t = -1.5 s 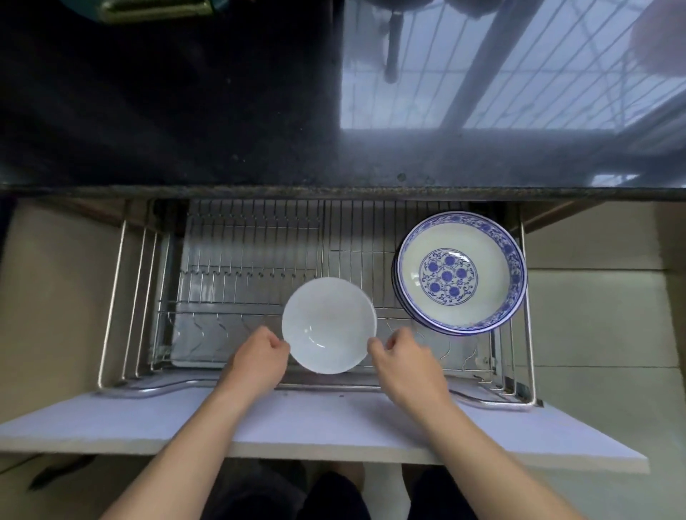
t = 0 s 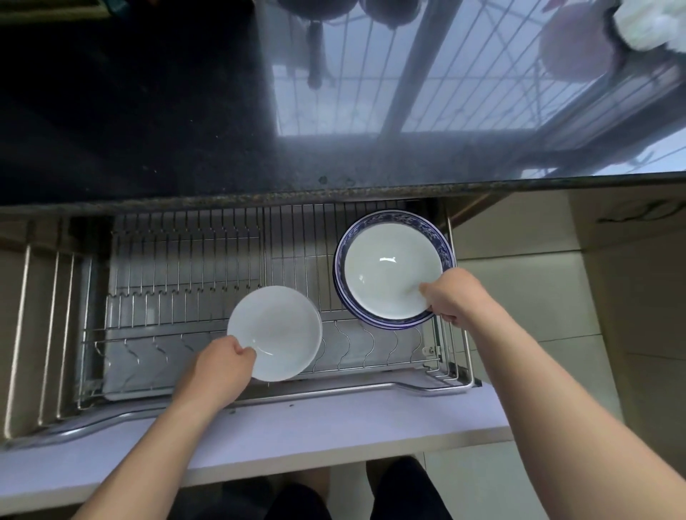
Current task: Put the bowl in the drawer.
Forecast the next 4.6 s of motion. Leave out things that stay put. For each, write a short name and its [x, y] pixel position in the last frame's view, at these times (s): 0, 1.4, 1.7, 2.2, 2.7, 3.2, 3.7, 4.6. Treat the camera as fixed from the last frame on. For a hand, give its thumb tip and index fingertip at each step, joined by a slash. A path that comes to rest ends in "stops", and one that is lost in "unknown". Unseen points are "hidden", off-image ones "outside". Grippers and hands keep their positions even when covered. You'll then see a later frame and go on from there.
large white bowl: [274, 332] [402, 268] [410, 259] [393, 268] hidden hidden hidden hidden
large white bowl: hidden [278, 331] [281, 328] [261, 289] [408, 274] [395, 267] stops
left hand: [247, 351]/[239, 368] [256, 327]/[238, 336] [248, 344]/[260, 348] [226, 313]/[233, 338] [354, 268]/[345, 297] [353, 265]/[343, 287] [313, 386]/[298, 405] [321, 309]/[331, 296]
right hand: [428, 288]/[431, 307] [447, 276]/[454, 281] [454, 267]/[460, 273] [442, 275]/[448, 274] [483, 251]/[452, 294] [447, 272]/[447, 256] [455, 322]/[435, 334] [439, 305]/[397, 308]

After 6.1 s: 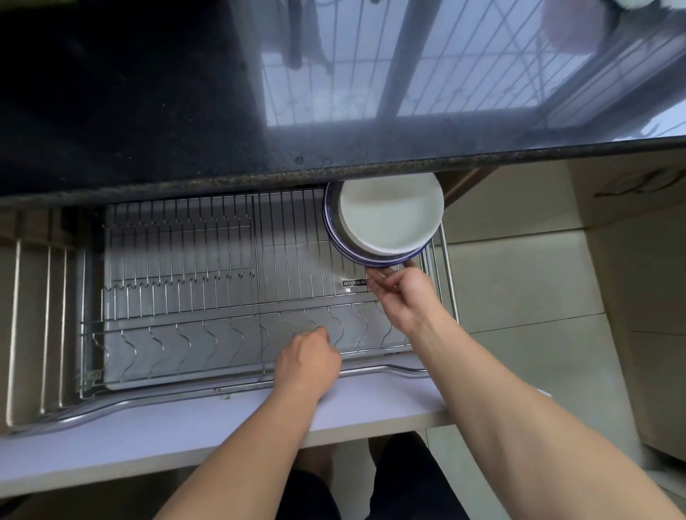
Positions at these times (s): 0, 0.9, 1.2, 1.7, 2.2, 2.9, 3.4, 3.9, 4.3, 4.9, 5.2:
large white bowl: [390, 210] [396, 195] stops
left hand: [323, 346]/[326, 338] [319, 349]/[325, 339] [322, 350]/[328, 343] [335, 327]/[348, 333] outside unknown
right hand: [387, 293]/[395, 254] [383, 288]/[388, 271] [363, 277]/[362, 244] [453, 320]/[439, 303] outside unknown

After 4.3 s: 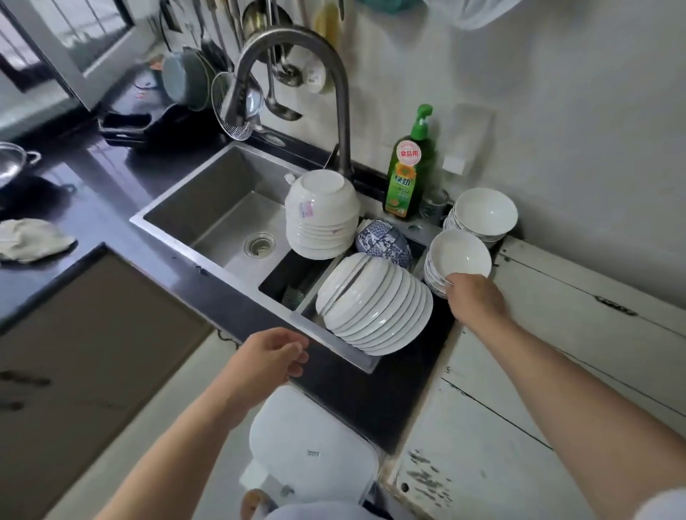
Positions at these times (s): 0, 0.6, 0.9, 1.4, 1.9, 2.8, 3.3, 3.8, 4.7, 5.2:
small floral rice bowl: [459, 257] [447, 257] [320, 351] [282, 372] [277, 382] outside hidden hidden hidden hidden
small floral rice bowl: hidden hidden [464, 279] [459, 269] [456, 263] outside outside outside outside outside
left hand: [294, 347]/[310, 348] [326, 356]/[337, 355] [297, 349]/[310, 343] [265, 376]/[266, 364] [260, 386]/[259, 378] outside unknown
right hand: [453, 286]/[453, 289] [461, 300]/[449, 300] [337, 398]/[328, 392] [458, 293]/[453, 277] [482, 298]/[468, 293] outside outside outside outside outside

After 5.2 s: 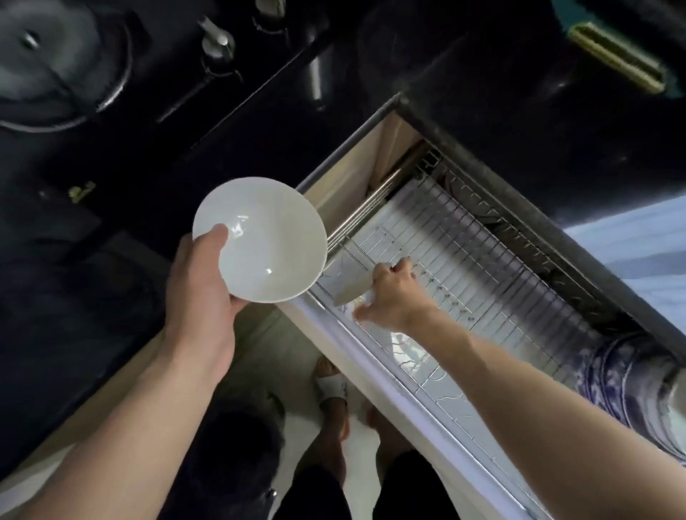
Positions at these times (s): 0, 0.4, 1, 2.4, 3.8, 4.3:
small floral rice bowl: [259, 239] [253, 236] [366, 275] [356, 287] hidden hidden
small floral rice bowl: [358, 297] [335, 273] hidden [341, 268] hidden hidden
left hand: [218, 224]/[218, 207] [210, 218]/[214, 203] [333, 254]/[341, 259] [303, 289]/[326, 273] unknown
right hand: [357, 315]/[373, 281] [329, 283]/[343, 250] [438, 271]/[405, 262] [347, 278]/[386, 274] unknown

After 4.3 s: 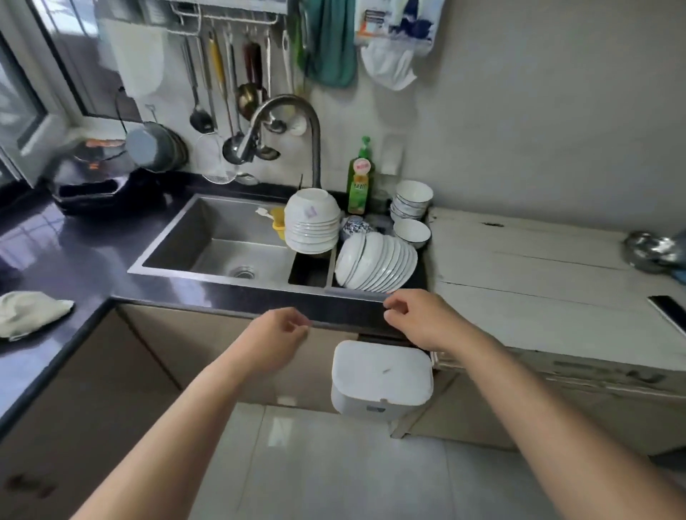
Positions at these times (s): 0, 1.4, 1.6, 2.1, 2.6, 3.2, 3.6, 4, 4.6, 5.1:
small floral rice bowl: [412, 233] [418, 229] [436, 229] [390, 264] [377, 268] [373, 265] [353, 295] [280, 472] hidden hidden
small floral rice bowl: [414, 193] [414, 193] [414, 193] [414, 193] [417, 193] [427, 180] [394, 249] [318, 338] outside hidden
left hand: [307, 325]/[312, 330] [388, 254]/[392, 252] [402, 251]/[405, 250] [386, 254]/[380, 259] [378, 259]/[367, 266] [377, 259]/[364, 264] [360, 291]/[344, 294] [286, 487]/[271, 478] unknown
right hand: [387, 311]/[384, 304] [431, 240]/[423, 246] [450, 242]/[440, 244] [421, 228]/[417, 242] [426, 206]/[422, 201] [438, 196]/[430, 199] [413, 257]/[397, 252] [335, 339]/[315, 333] outside unknown

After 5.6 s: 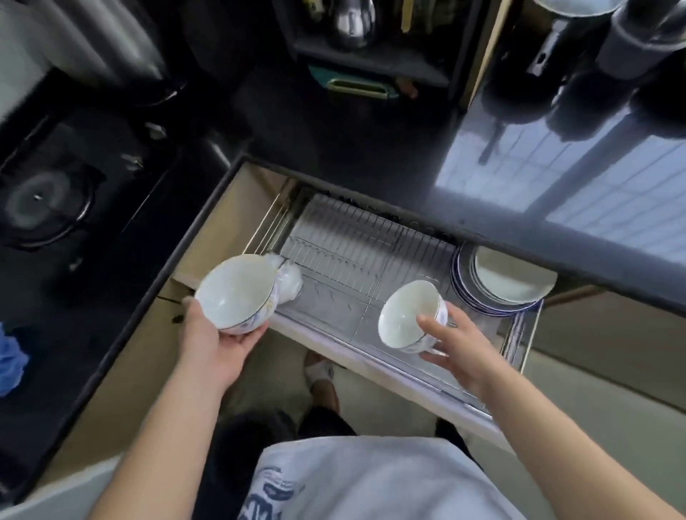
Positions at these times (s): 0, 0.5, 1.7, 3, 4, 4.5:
small floral rice bowl: [238, 294] [243, 231] [279, 232] [298, 272] [297, 295] hidden
small floral rice bowl: [413, 316] [310, 288] [299, 291] [299, 291] [299, 291] hidden
left hand: [202, 297]/[230, 289] [221, 224]/[239, 234] [295, 248]/[314, 261] [251, 279]/[269, 263] [311, 265]/[320, 278] unknown
right hand: [418, 322]/[426, 304] [300, 285]/[323, 277] [329, 261]/[329, 268] [302, 284]/[328, 284] [419, 329]/[432, 323] unknown

